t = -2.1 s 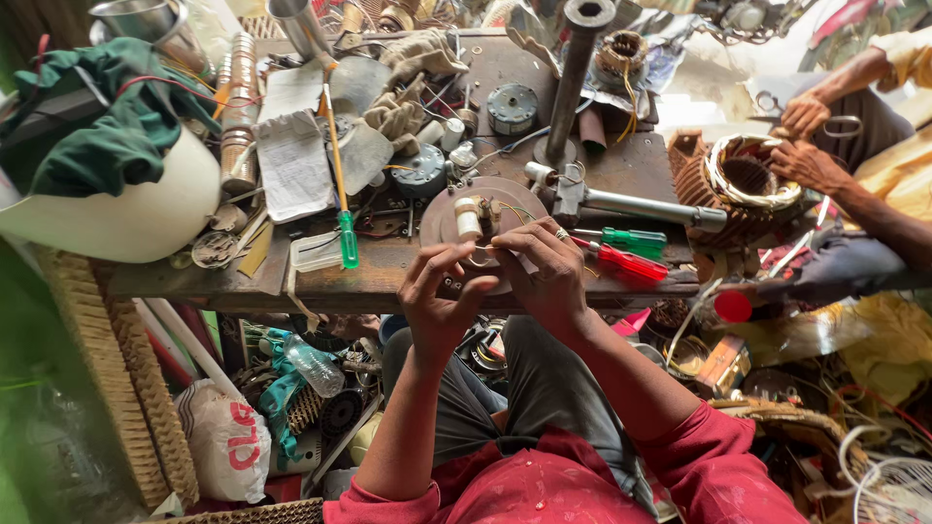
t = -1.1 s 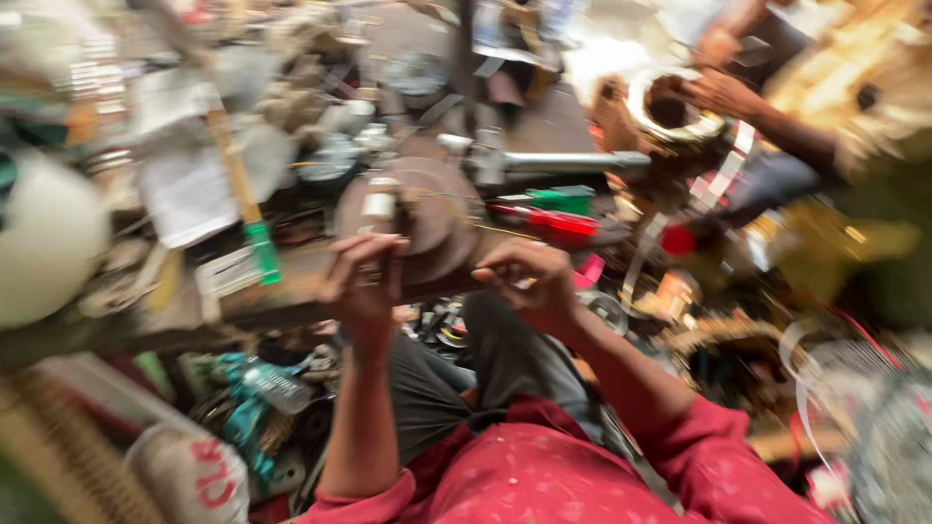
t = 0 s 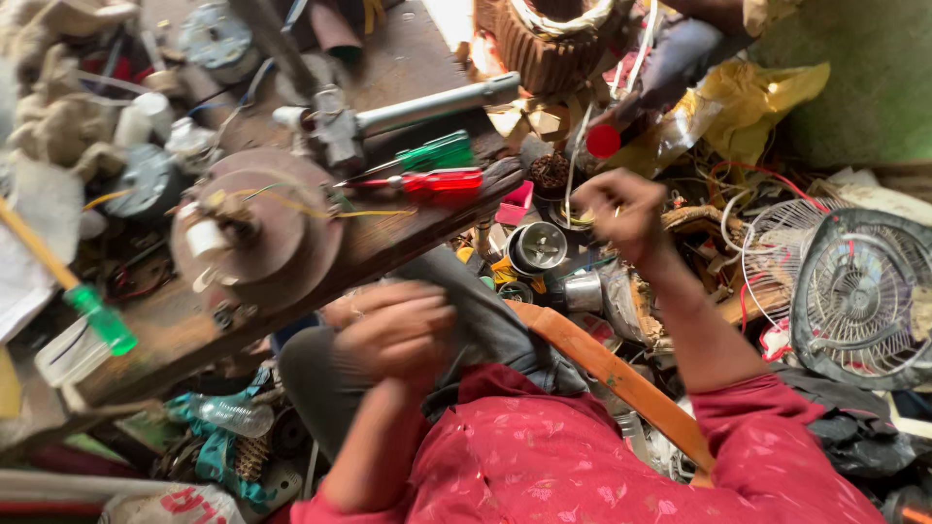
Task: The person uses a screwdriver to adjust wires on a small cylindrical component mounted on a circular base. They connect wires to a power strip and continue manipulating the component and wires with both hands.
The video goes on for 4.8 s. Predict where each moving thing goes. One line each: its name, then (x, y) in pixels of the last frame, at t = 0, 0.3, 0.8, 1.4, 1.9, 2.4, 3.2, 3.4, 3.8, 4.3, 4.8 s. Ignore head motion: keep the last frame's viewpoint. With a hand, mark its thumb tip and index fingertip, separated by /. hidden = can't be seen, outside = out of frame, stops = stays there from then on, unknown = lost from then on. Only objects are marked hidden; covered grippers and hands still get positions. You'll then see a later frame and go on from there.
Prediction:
blue switchboard with bulb: hidden (610, 181) (597, 175) (574, 153) (544, 252) (364, 239) (170, 172) (126, 156) (39, 127) hidden hidden
left hand: (431, 312)/(420, 304) (566, 258)/(560, 220) (541, 354)/(527, 307) (511, 307)/(500, 273) (469, 290)/(467, 221) (248, 329)/(252, 246) unknown
right hand: (583, 195)/(582, 196) (592, 193)/(594, 189) (614, 197)/(587, 202) (595, 181)/(571, 181) (624, 303)/(589, 240) (560, 384)/(558, 322) (625, 353)/(640, 341) (603, 328)/(617, 317) (541, 310)/(557, 300) (528, 324)/(534, 308) (520, 351)/(533, 335)

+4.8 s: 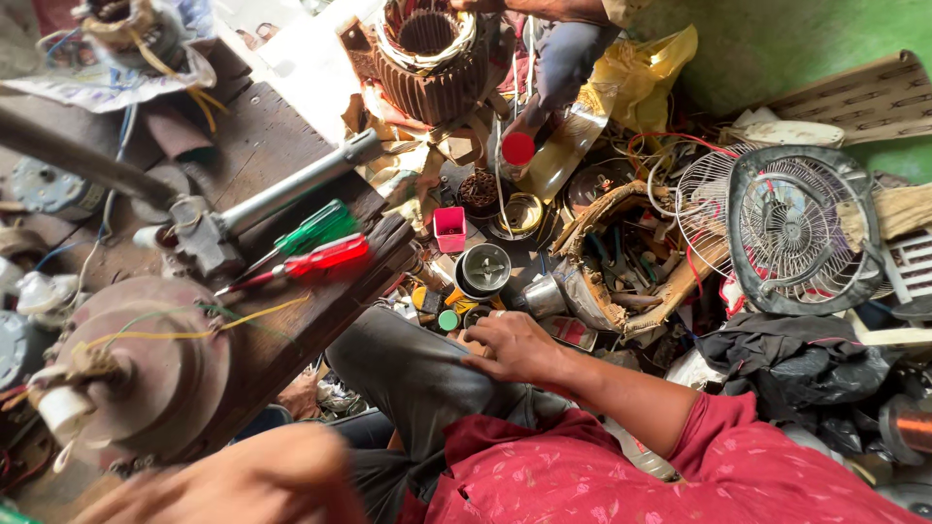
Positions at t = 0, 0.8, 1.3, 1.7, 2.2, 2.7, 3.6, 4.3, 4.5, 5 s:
black test leads with white plug: hidden hidden hidden hidden (523, 123) (496, 300) outside (157, 515) (152, 512) outside
left hand: (260, 413)/(178, 466) (398, 464)/(392, 437) (406, 441)/(387, 416) (443, 416)/(423, 384) (422, 493)/(398, 462) outside outside outside outside outside
right hand: (464, 363)/(473, 343) (517, 184)/(530, 164) (489, 164)/(487, 144) (489, 144)/(491, 115) (512, 186)/(514, 187) (495, 356)/(481, 366) (550, 337)/(494, 290) (387, 403)/(356, 359) (350, 437)/(314, 401) outside

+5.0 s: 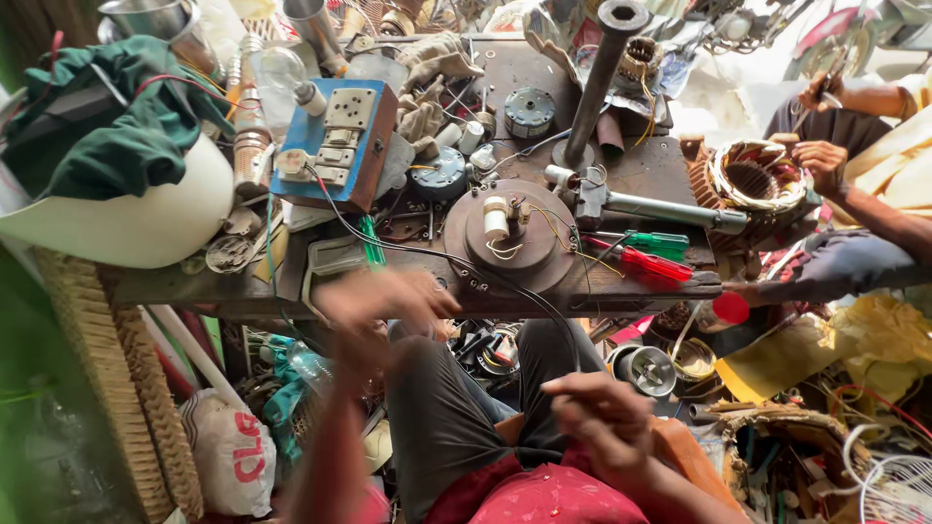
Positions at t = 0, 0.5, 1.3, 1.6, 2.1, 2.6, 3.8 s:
left hand: (425, 317)/(424, 300) (535, 380)/(550, 365) (458, 360)/(469, 356) (461, 354)/(471, 350) (470, 350)/(478, 348) (476, 325)/(477, 322) (459, 324)/(462, 319)
right hand: (574, 411)/(561, 387) (537, 408)/(537, 405) (594, 334)/(594, 323) (586, 324)/(586, 313) (593, 313)/(591, 305) (589, 311)/(586, 308) (581, 321)/(579, 317)

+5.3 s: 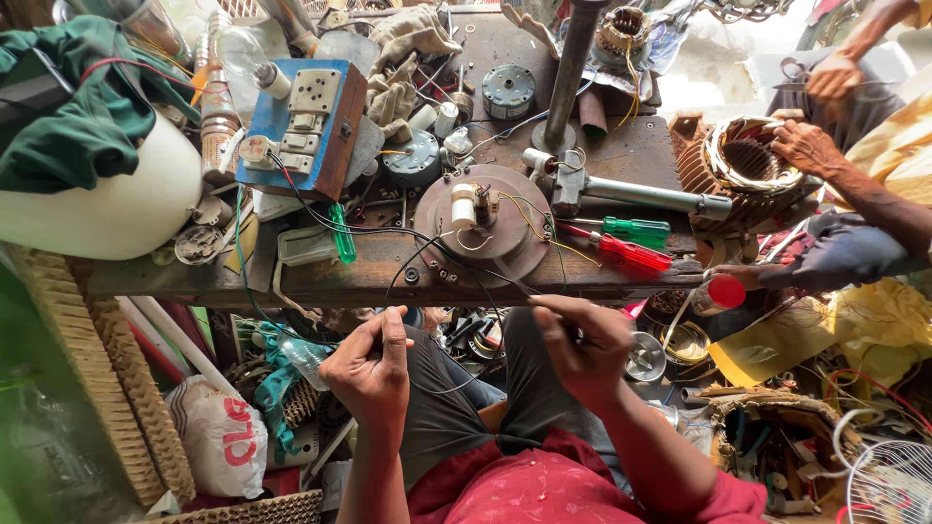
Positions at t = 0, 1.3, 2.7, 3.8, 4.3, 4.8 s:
black test leads with white plug: (437, 250) (424, 247) (419, 253) (425, 248) (423, 251) (417, 248)
left hand: (393, 313)/(396, 306) (311, 174)/(290, 161) (424, 302)/(406, 319) (438, 318)/(420, 338) (436, 317)/(417, 339) (486, 348)/(509, 335)
right hand: (542, 310)/(541, 298) (561, 330)/(564, 319) (566, 312)/(566, 304) (549, 304)/(550, 293) (555, 305)/(555, 295) (514, 364)/(517, 352)

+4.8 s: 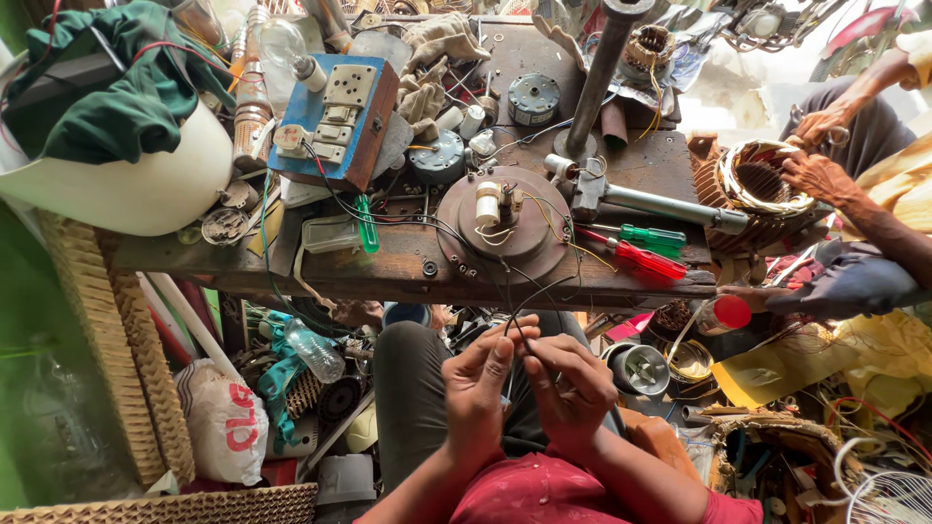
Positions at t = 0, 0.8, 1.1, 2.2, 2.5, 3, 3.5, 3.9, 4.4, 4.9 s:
black test leads with white plug: (454, 237) (494, 249) (488, 252) outside outside (309, 26) (321, 15) stops
left hand: (506, 343)/(528, 332) (296, 125)/(272, 92) (300, 132)/(283, 107) (3, 203)/outside (245, 204)/(212, 212) (293, 202)/(277, 205) (482, 240)/(483, 216) (478, 245)/(493, 220) (473, 230)/(468, 215) (455, 208)/(450, 193)
right hand: (530, 361)/(535, 349) (617, 343)/(611, 328) (624, 350)/(621, 332) outside (449, 27)/(436, 14) (573, 197)/(578, 191) (498, 246)/(505, 233) (504, 241)/(507, 232) (501, 262)/(506, 259) (506, 272)/(511, 267)

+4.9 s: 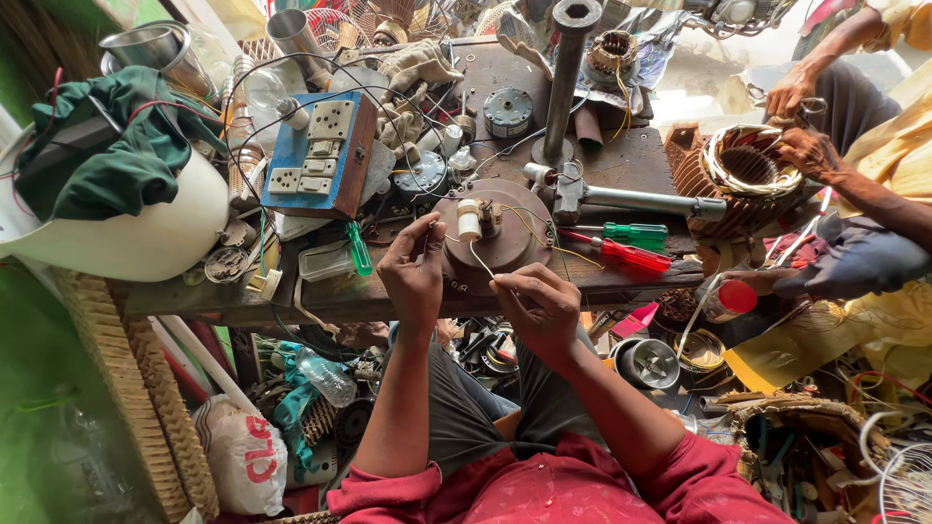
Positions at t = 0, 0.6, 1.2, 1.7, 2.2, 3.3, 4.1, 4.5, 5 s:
red-handled screwdriver: (622, 253) (622, 253) (622, 253) (622, 253) (606, 253) (510, 287) (515, 273) (520, 277) (524, 271)
short green-handled screwdriver: (629, 234) (629, 234) (622, 235) (611, 225) (626, 233) stops
left hand: (439, 228)/(434, 214) (487, 262)/(485, 252) (449, 264)/(434, 262) (485, 202)/(479, 190) (489, 194)/(481, 190) (490, 205)/(487, 190) stops
right hand: (494, 285)/(497, 279) (495, 297)/(504, 294) (621, 236)/(625, 221) (613, 229)/(607, 218) (608, 255)/(608, 234) (556, 290)/(559, 278) (539, 289)/(545, 276) (538, 286)/(545, 267) (561, 266)/(557, 239)

